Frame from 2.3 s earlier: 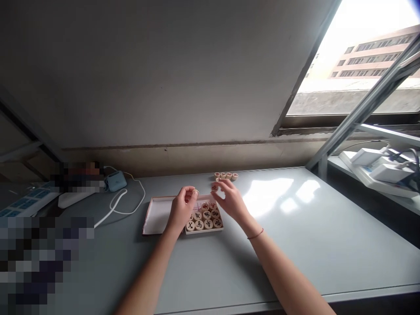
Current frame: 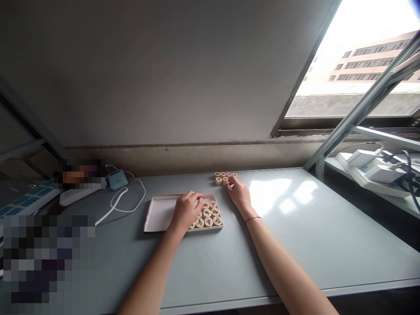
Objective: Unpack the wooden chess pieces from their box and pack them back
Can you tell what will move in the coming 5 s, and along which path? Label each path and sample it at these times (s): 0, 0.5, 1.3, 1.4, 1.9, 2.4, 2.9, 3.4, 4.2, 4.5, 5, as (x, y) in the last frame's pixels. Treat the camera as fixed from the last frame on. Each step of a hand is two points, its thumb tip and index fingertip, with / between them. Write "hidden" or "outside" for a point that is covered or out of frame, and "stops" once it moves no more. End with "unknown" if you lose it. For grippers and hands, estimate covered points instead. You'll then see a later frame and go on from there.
wooden chess piece, red character: hidden hidden hidden (207, 195) (230, 188) (233, 188) (233, 188) (233, 185) stops
wooden chess piece, red character: hidden hidden (204, 201) (202, 195) (197, 190) (202, 196) (233, 185) (233, 182) (231, 180) stops
left hand: (199, 199)/(204, 199) (200, 201)/(204, 202) (205, 200)/(205, 202) (203, 194)/(204, 195) (197, 191)/(196, 187) (203, 198)/(206, 191) (200, 197)/(204, 191) (199, 197)/(204, 192) (205, 203)/(208, 202) (209, 202)/(213, 200) (209, 205)/(214, 200)
right hand: (228, 185)/(226, 184) (227, 186)/(224, 186) (215, 196)/(212, 196) (210, 201)/(207, 195) (228, 189)/(228, 188) (203, 196)/(203, 194) (234, 187)/(233, 186) (234, 186)/(230, 182) (234, 184)/(231, 179) (221, 194)/(219, 198) (214, 196)/(214, 202)

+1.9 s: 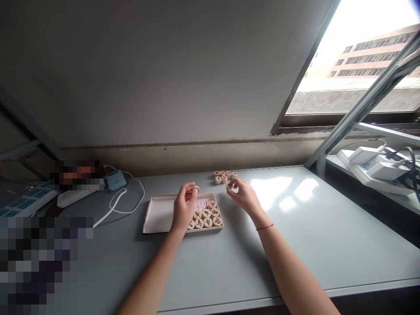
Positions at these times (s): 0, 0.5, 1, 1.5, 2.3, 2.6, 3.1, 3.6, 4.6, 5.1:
wooden chess piece, red character: (196, 190) (201, 196) (234, 185) (233, 181) (231, 179) stops
wooden chess piece, red character: hidden hidden hidden hidden hidden hidden (211, 202) (211, 201) (199, 189) (217, 186)
left hand: (196, 191)/(196, 187) (203, 198)/(205, 191) (200, 197)/(204, 191) (199, 197)/(203, 192) (205, 202)/(207, 202) (208, 202)/(213, 200) (209, 205)/(214, 200) (212, 203)/(216, 203) (202, 193)/(200, 186) (208, 198)/(208, 190)
right hand: (228, 188)/(229, 187) (202, 196)/(202, 194) (234, 186)/(233, 185) (234, 185)/(231, 181) (234, 183)/(232, 178) (221, 194)/(219, 197) (214, 196)/(214, 202) (218, 198)/(214, 202) (240, 183)/(239, 182) (218, 188)/(216, 187)

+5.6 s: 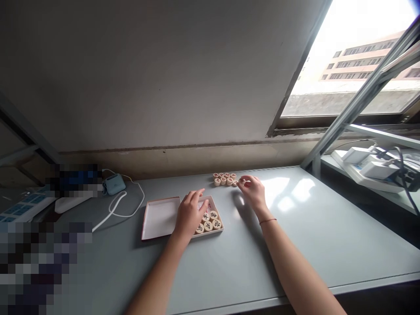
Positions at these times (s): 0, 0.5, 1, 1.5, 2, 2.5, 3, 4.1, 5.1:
wooden chess piece, black character: hidden hidden hidden hidden (208, 192) (220, 192) (220, 192) (219, 189) (219, 189)
wooden chess piece, black character: hidden hidden (188, 218) (188, 208) (194, 194) (199, 199) (220, 189) (220, 185) (220, 185)
wooden chess piece, black character: hidden hidden hidden hidden hidden hidden (198, 218) (198, 217) (191, 192)
left hand: (205, 201)/(206, 191) (199, 200)/(203, 197) (191, 218)/(190, 225) (192, 211)/(192, 211) (197, 195)/(195, 192) (201, 202)/(204, 196) (199, 201)/(201, 195) (201, 218)/(194, 225) (194, 193)/(190, 189)
right hand: (237, 181)/(240, 179) (236, 183)/(237, 180) (208, 199)/(209, 204) (207, 199)/(206, 196) (211, 196)/(208, 192) (202, 199)/(201, 198) (221, 193)/(219, 191) (209, 196)/(207, 195) (223, 189)/(221, 188)

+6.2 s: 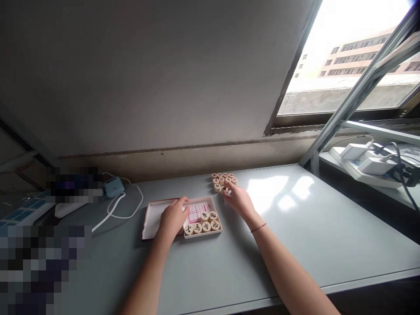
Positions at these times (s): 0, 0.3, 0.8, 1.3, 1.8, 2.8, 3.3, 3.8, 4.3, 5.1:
wooden chess piece, black character: hidden hidden hidden hidden (202, 198) (230, 190) stops
wooden chess piece, black character: (205, 215) (205, 215) (205, 215) (206, 215) (196, 200) (200, 203) (231, 187) stops
wooden chess piece, black character: (213, 214) (213, 214) (213, 214) (213, 214) (213, 214) (213, 214) (213, 214) (213, 214) (213, 214) (200, 195)
left hand: (186, 207)/(189, 203) (182, 209)/(189, 205) (182, 208)/(187, 205) (204, 213)/(204, 218) (199, 199)/(198, 201) (203, 205)/(205, 198) (186, 205)/(187, 202) (183, 208)/(190, 210) (208, 209)/(208, 210) (201, 193)/(201, 195)
right hand: (226, 193)/(224, 189) (226, 191)/(224, 188) (214, 193)/(211, 192) (214, 201)/(208, 202) (207, 201)/(200, 194) (202, 201)/(202, 201) (232, 190)/(230, 185) (231, 189)/(229, 185) (216, 196)/(213, 199) (207, 200)/(202, 195)

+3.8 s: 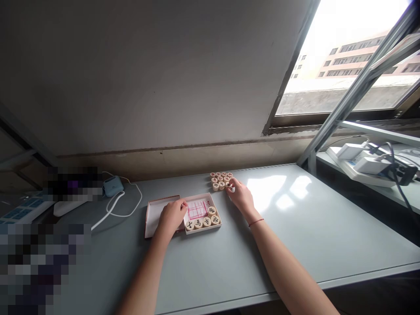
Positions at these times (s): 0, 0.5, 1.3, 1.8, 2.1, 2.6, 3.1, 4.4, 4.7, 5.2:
wooden chess piece, black character: hidden hidden (204, 194) (233, 188) stops
wooden chess piece, black character: (212, 210) (212, 210) (198, 193) (190, 191) (199, 197) (235, 184) stops
wooden chess piece, black character: hidden hidden hidden hidden hidden hidden hidden hidden (191, 211) (219, 197)
wooden chess piece, black character: (190, 226) (190, 226) (190, 226) (190, 226) (190, 226) (190, 226) (190, 226) hidden (185, 207) (182, 200)
left hand: (182, 207)/(188, 209) (206, 207)/(206, 209) (199, 192)/(199, 194) (194, 195)/(192, 187) (201, 200)/(201, 192) (185, 201)/(185, 196) (179, 206)/(182, 201) (195, 210)/(193, 220) (185, 196)/(189, 207) (178, 190)/(185, 198)
right hand: (229, 188)/(228, 184) (214, 195)/(212, 198) (206, 199)/(201, 194) (236, 188)/(237, 189) (205, 196)/(206, 193) (235, 187)/(234, 184) (236, 187)/(235, 184) (213, 200)/(208, 198) (194, 216)/(191, 209) (220, 199)/(220, 198)

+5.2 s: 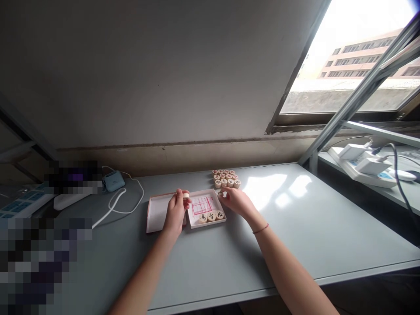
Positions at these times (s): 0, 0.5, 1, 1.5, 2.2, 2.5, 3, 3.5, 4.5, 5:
wooden chess piece, black character: (186, 196) (195, 202) (220, 190) stops
wooden chess piece, black character: hidden hidden hidden hidden hidden hidden (205, 201) (229, 193) (230, 193) (227, 192)
wooden chess piece, black character: (203, 218) (203, 218) (203, 218) (203, 218) (203, 218) (198, 216) (198, 200) (201, 201) (232, 189) (228, 187)
left hand: (182, 186)/(188, 194) (192, 192)/(202, 192) (187, 199)/(189, 195) (186, 205)/(191, 206) (196, 205)/(196, 206) (203, 215)/(199, 219) (201, 198)/(198, 199) (203, 205)/(202, 194) (212, 215)/(213, 208) (210, 214)/(212, 210)
right hand: (223, 196)/(222, 195) (195, 207)/(192, 201) (223, 194)/(221, 193) (223, 194)/(219, 190) (217, 191)/(216, 189) (212, 196)/(211, 195) (207, 204)/(205, 199) (229, 193)/(229, 189) (233, 193)/(232, 191) (228, 191)/(228, 189)

